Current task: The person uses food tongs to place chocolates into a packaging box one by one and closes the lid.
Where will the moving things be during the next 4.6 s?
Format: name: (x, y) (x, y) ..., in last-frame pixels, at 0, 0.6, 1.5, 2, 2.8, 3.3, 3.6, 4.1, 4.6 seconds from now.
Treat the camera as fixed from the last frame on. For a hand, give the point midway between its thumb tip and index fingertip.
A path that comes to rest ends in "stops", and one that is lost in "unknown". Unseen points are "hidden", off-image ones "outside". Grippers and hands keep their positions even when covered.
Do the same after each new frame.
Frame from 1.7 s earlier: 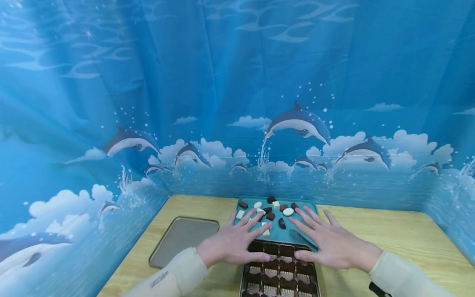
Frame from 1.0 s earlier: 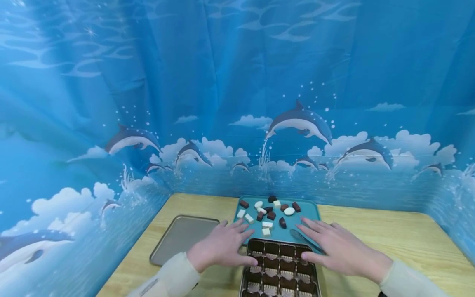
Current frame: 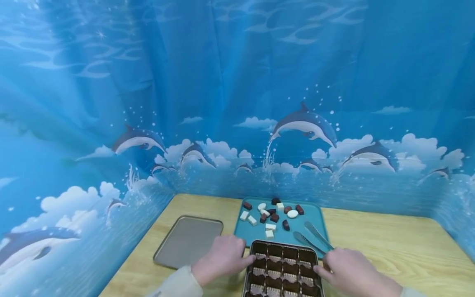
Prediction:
chocolate box with compartments: (283, 273) (282, 271) (279, 272) (268, 272) (263, 272) stops
metal food tongs: (316, 241) (316, 241) (316, 241) (316, 241) (316, 241) (316, 241) (317, 240) (319, 237) (317, 226)
left hand: (246, 260) (248, 264) (244, 264) (233, 266) stops
right hand: (321, 276) (319, 280) (315, 278) (304, 276) (309, 263) (324, 252) (325, 253) (330, 244) (325, 232)

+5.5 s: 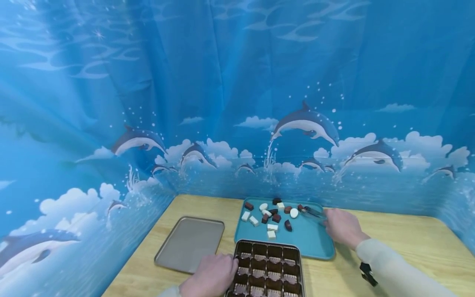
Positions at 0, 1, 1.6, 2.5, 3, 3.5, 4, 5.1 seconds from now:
metal food tongs: (317, 214) (325, 225) (318, 249) (315, 254) (316, 255) (315, 252) (315, 253) (310, 227)
brown rectangular chocolate: (301, 208) (301, 217) (292, 242) (289, 248) (290, 249) (290, 248) (289, 256) (289, 256)
right hand: (324, 224) (332, 232) (329, 256) (326, 261) (326, 262) (326, 260) (326, 261) (318, 234)

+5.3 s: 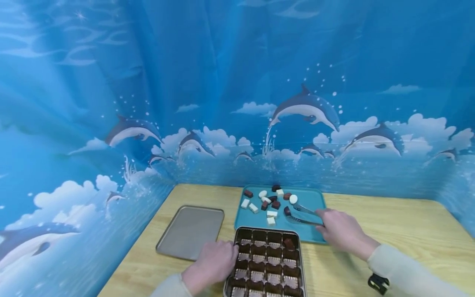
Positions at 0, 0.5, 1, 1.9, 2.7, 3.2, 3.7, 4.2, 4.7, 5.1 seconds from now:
metal food tongs: (309, 216) (304, 215) (302, 213) (308, 214) (296, 235) (291, 237) (295, 223) (295, 209) (292, 204) (291, 206)
dark oval chocolate: (287, 210) (287, 210) (286, 210) (288, 211) (276, 231) (273, 243) stops
right hand: (315, 222) (310, 223) (310, 220) (315, 219) (306, 237) (302, 241) (302, 226) (301, 212) (297, 209) (295, 212)

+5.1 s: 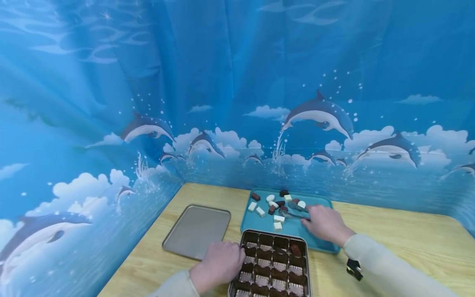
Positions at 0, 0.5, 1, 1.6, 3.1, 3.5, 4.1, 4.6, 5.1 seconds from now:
metal food tongs: (299, 212) (297, 211) (297, 211) (302, 211) (283, 239) (288, 223) (288, 210) (284, 210) (280, 211)
dark brown chocolate piece: (284, 209) (284, 209) (283, 208) (282, 206) (264, 247) stops
right hand: (303, 218) (301, 222) (301, 218) (306, 216) (289, 241) (292, 226) (290, 215) (288, 215) (284, 219)

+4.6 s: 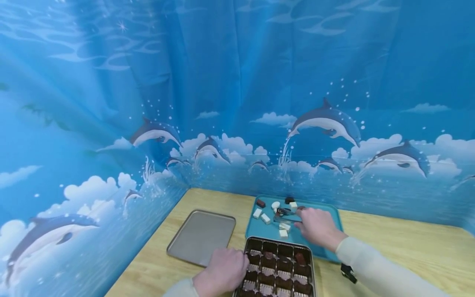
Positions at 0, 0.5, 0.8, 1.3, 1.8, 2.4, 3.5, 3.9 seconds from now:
metal food tongs: (290, 216) (286, 218) (287, 216) (287, 218) (276, 238) (272, 241) (312, 219) (317, 212)
brown square chocolate: (278, 215) (276, 214) (276, 213) (274, 215) (260, 237) (255, 249) stops
right hand: (294, 222) (290, 225) (291, 222) (293, 223) (282, 240) (278, 247) (317, 224) (322, 217)

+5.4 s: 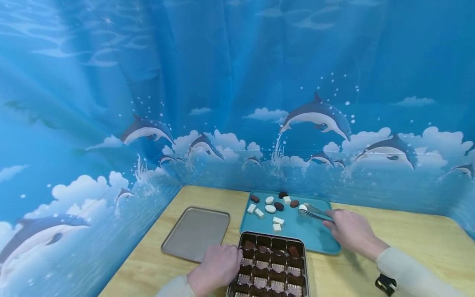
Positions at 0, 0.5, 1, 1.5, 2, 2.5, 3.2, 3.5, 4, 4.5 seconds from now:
metal food tongs: (318, 214) (321, 231) (319, 252) (317, 264) (311, 241) (302, 220) (295, 223) (296, 221) (305, 223) (305, 248)
white oval chocolate: (303, 209) (303, 225) (299, 246) (296, 261) (294, 269) stops
white rectangular chocolate: (278, 220) (278, 220) (278, 220) (278, 220) (278, 220) (278, 220) (278, 220) (279, 219) (284, 218) (281, 243)
right hand: (323, 221) (329, 237) (330, 259) (326, 271) (318, 247) (308, 225) (300, 227) (302, 226) (312, 228) (315, 253)

